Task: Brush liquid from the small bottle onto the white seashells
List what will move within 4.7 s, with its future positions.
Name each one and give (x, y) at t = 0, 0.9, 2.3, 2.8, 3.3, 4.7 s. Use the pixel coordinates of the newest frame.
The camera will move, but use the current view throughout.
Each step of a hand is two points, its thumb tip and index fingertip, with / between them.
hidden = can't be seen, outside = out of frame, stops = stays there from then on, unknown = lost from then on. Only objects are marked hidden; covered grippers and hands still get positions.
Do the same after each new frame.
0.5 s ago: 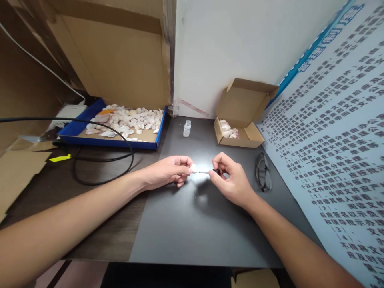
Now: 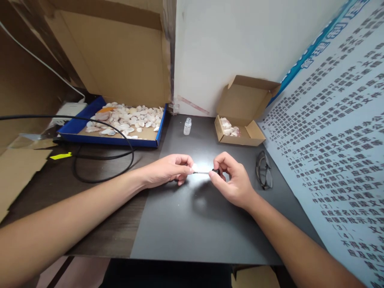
black bottle cap with brush: (212, 172) (215, 170) (215, 166) (217, 165) (218, 165) (214, 167)
right hand: (209, 175)/(217, 173) (213, 170)/(221, 171) (216, 169)/(221, 164) (216, 169)/(221, 164) (215, 168)/(222, 164) (214, 171)/(219, 166)

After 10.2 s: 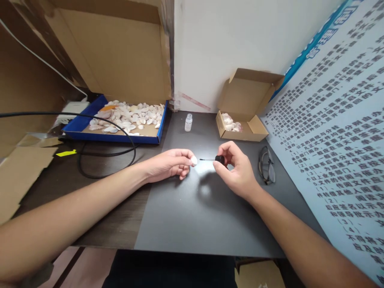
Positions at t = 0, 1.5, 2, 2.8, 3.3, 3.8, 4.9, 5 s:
black bottle cap with brush: (216, 160) (218, 159) (216, 158) (216, 157) (214, 158) (215, 154) (216, 154) (219, 152)
right hand: (216, 164)/(221, 159) (216, 161)/(221, 157) (216, 161)/(221, 157) (215, 161)/(219, 156) (213, 160)/(217, 157) (214, 155)/(221, 154) (216, 156)/(221, 155) (218, 155)/(223, 154)

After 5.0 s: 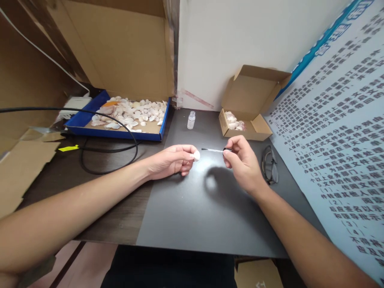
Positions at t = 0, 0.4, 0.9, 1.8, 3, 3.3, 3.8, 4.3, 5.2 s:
black bottle cap with brush: (223, 150) (217, 156) (208, 157) (209, 157) (213, 159) (215, 157) (210, 160) (210, 160) (220, 159)
right hand: (222, 153)/(227, 152) (218, 156)/(221, 155) (210, 157)/(213, 158) (209, 159)/(213, 158) (214, 157)/(217, 156) (215, 155)/(219, 155) (210, 162)/(214, 158) (209, 162)/(214, 158) (218, 159)/(226, 158)

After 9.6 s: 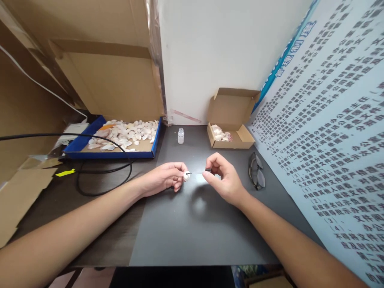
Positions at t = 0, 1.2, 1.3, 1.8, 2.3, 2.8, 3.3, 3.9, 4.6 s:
left hand: (187, 176)/(186, 177) (188, 178)/(186, 178) (188, 178)/(186, 178) (187, 179)/(186, 178) (187, 178)/(187, 178) (187, 178)/(187, 179) (186, 177)/(185, 176) (220, 131)/(220, 134) (215, 131)/(213, 134)

